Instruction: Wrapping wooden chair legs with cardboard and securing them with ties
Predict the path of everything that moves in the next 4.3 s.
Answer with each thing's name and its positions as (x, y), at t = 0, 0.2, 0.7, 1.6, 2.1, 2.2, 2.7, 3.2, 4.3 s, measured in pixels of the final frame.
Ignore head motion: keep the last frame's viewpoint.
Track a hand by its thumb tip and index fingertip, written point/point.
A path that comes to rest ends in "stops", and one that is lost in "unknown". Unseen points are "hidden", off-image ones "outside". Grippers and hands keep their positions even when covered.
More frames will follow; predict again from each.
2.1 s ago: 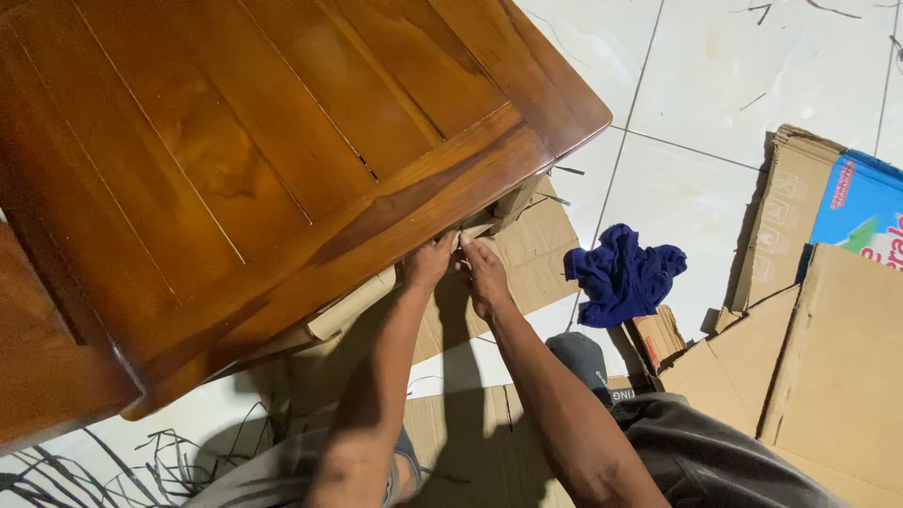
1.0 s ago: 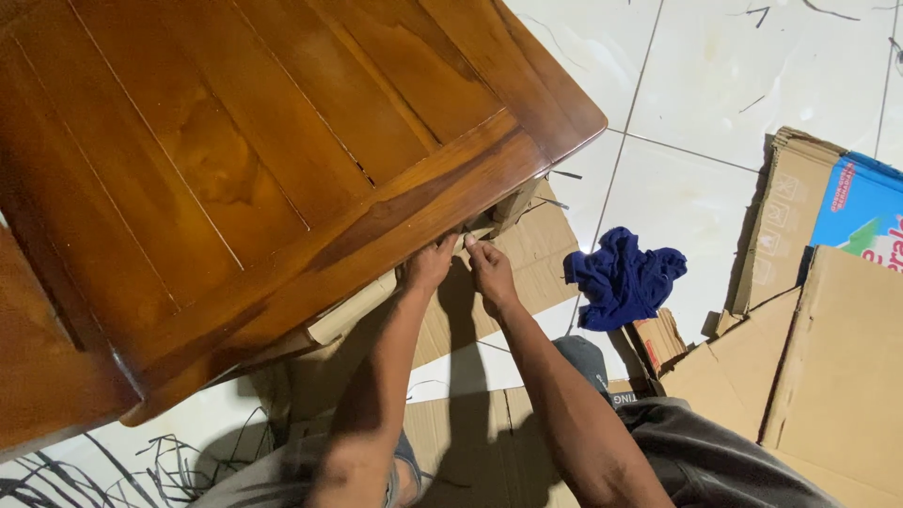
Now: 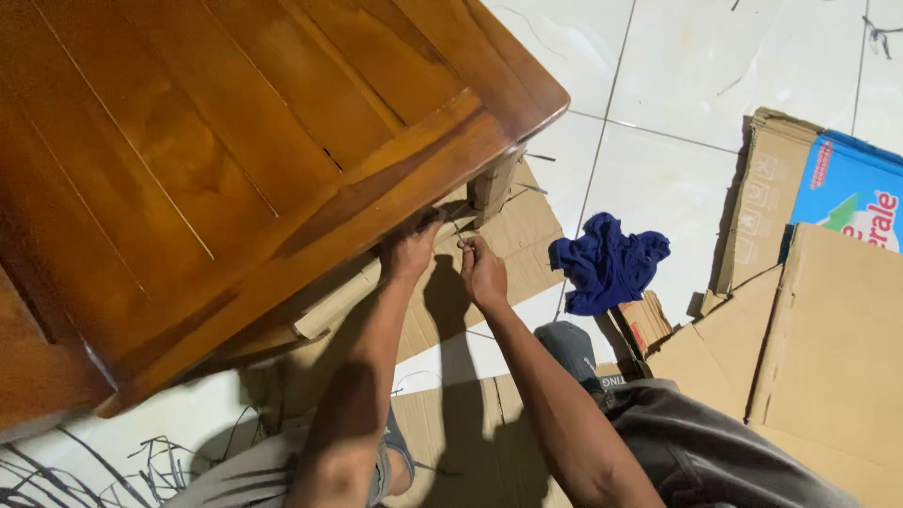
left hand: (432, 231)/(440, 223) (442, 223)/(428, 247) (454, 234)/(455, 224) (448, 227)/(447, 223) (434, 231)/(433, 224) (444, 226)/(437, 229) (438, 233)/(446, 221) (431, 229)/(438, 228) (426, 227)/(435, 220)
right hand: (466, 248)/(461, 245) (466, 251)/(463, 248) (460, 243)/(464, 244) (457, 224)/(467, 222) (464, 224)/(460, 227) (461, 226)/(462, 227) (462, 222)/(463, 224) (467, 232)/(466, 236) (471, 228)/(467, 235)

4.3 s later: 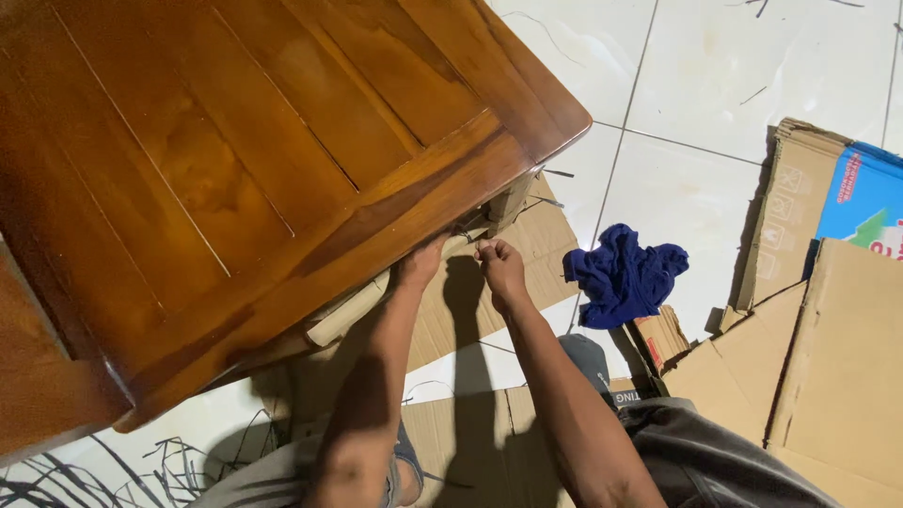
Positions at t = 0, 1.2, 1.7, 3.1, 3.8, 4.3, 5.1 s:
left hand: (436, 238)/(445, 231) (440, 241)/(452, 230) (449, 243)/(457, 235) (452, 239)/(452, 235) (455, 240)/(452, 240) (460, 233)/(449, 236) (460, 231)/(444, 226)

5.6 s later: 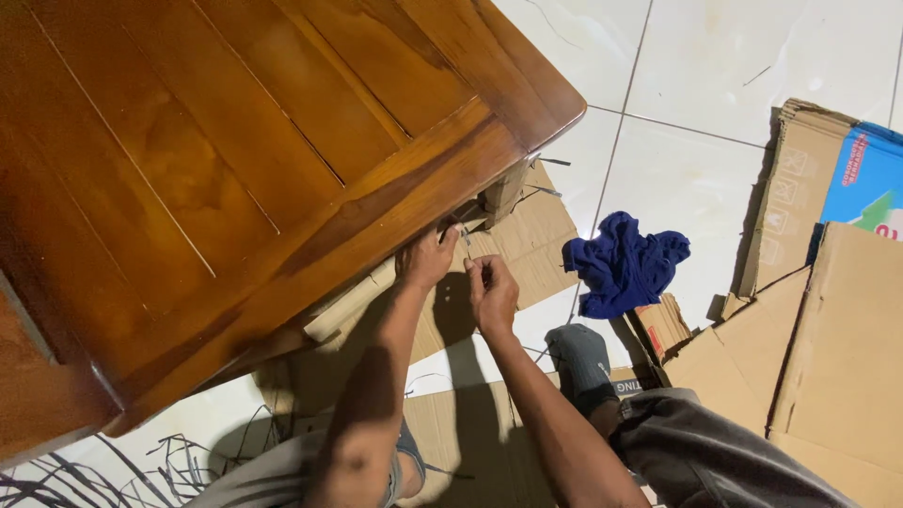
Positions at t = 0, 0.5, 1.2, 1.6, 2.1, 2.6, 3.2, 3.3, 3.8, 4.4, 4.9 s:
black plastic tie: (466, 240) (513, 229) stops
black plastic tie: hidden hidden hidden hidden hidden hidden (320, 441) (311, 442) (381, 416) (440, 381) (499, 345)
left hand: (458, 230)/(441, 219) (463, 241)/(444, 232) (455, 339)/(446, 303) (439, 364)/(429, 345) (402, 410)/(397, 398) (338, 453)/(315, 442) (319, 444)/(313, 440) (320, 443)/(300, 440) (386, 419)/(378, 409) (453, 396)/(449, 380) (493, 395)/(495, 387)
right hand: (468, 264)/(473, 272) (474, 315)/(477, 323) (490, 365)/(492, 359) (469, 382)/(471, 373) (424, 410)/(428, 399) (426, 391)/(424, 382) (422, 381)/(421, 372) (422, 383)/(418, 373) (372, 413)/(375, 413) (433, 375)/(432, 367) (497, 337)/(499, 334)

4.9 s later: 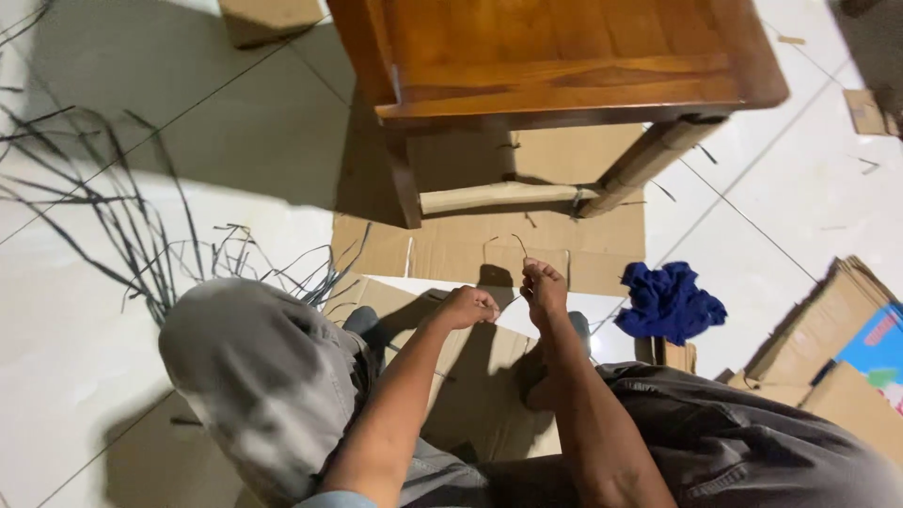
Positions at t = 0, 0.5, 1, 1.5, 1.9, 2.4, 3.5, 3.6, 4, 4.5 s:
black plastic tie: (521, 277) (553, 294) (478, 290) (510, 250) (520, 202) (526, 189) (523, 178) (523, 178) (526, 178) (527, 189)
left hand: (493, 318)/(495, 316) (500, 330)/(501, 332) (467, 296)/(467, 298) (501, 261)/(503, 250) (512, 193)/(512, 189) (526, 157)/(530, 141) (525, 181)/(518, 167) (525, 181)/(520, 166) (524, 177)/(520, 164) (521, 172)/(519, 161)
right hand: (525, 265)/(528, 263) (574, 262)/(580, 260) (579, 248)/(592, 245) (518, 238)/(509, 246) (524, 219)/(524, 227) (538, 217)/(534, 220) (537, 162)/(534, 176) (536, 162)/(534, 175) (537, 170)/(532, 177) (528, 191)/(527, 194)

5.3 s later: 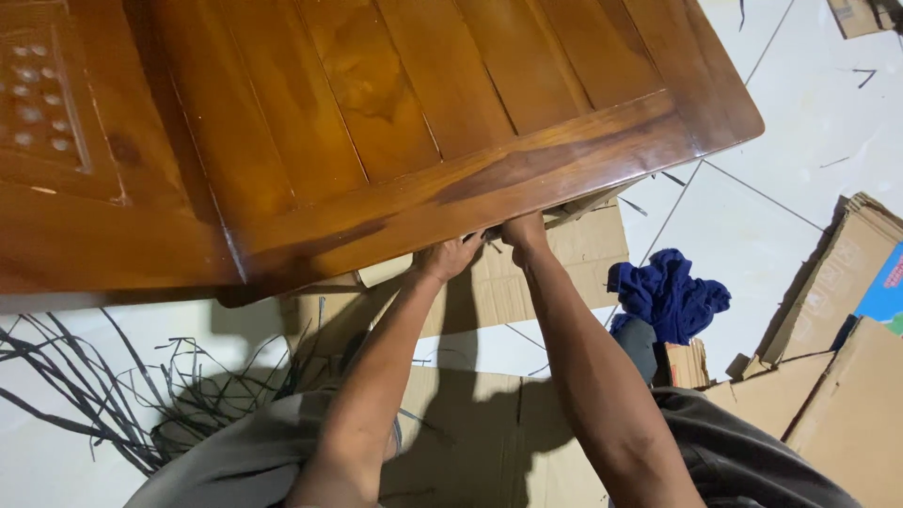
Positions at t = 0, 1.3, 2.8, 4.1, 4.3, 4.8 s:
left hand: (473, 230)/(472, 219) (467, 225)/(474, 219) (482, 243)/(490, 237) stops
right hand: (507, 211)/(497, 219) (485, 261)/(486, 262) (493, 260)/(499, 261) (498, 241)/(505, 241) stops

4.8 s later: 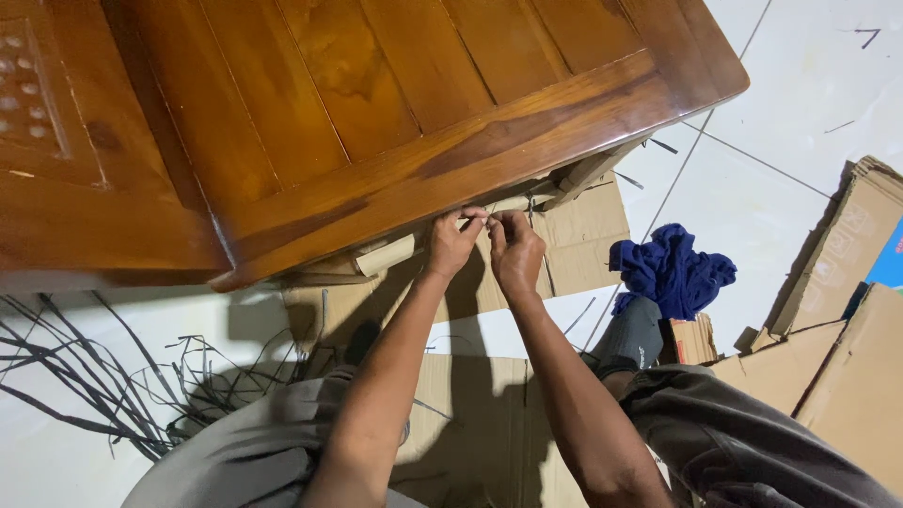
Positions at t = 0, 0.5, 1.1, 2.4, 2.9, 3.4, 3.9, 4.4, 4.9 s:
left hand: (481, 223)/(486, 217) (480, 221)/(483, 215) (476, 227)/(486, 213) (473, 211)/(467, 212) (466, 206)/(462, 217) (478, 205)/(475, 213) (481, 214)/(479, 216) (484, 220)/(490, 215) (481, 225)/(485, 216)

